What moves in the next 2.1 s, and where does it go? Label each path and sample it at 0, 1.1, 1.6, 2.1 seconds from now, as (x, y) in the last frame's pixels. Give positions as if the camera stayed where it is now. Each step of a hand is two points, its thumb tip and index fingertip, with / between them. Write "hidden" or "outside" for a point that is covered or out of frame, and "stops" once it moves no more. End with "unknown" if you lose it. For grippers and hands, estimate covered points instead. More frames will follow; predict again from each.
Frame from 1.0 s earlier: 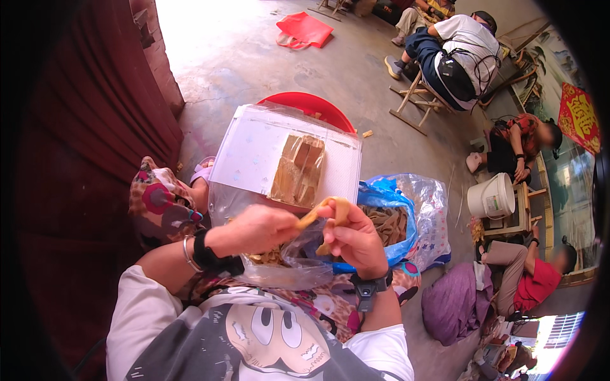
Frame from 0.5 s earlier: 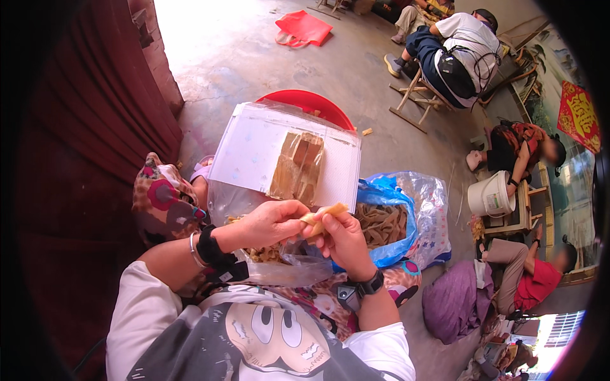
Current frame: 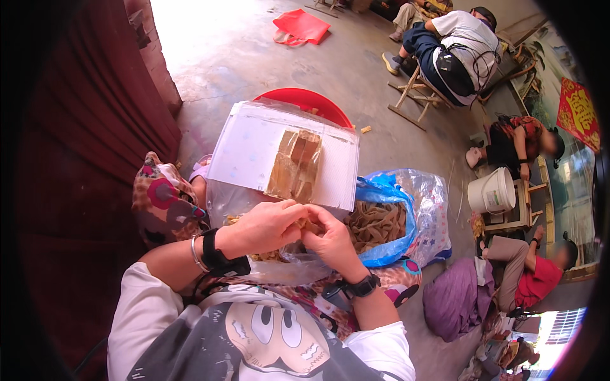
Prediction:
tan tofu skin strip: (309, 225) (310, 216) (304, 234) (304, 190)
left hand: (296, 228)/(301, 218) (290, 212)/(285, 220) (298, 229)/(294, 232) (279, 191)/(283, 183)
right hand: (302, 229)/(302, 210) (337, 216)/(334, 219) (311, 231)/(310, 235) (322, 202)/(321, 198)

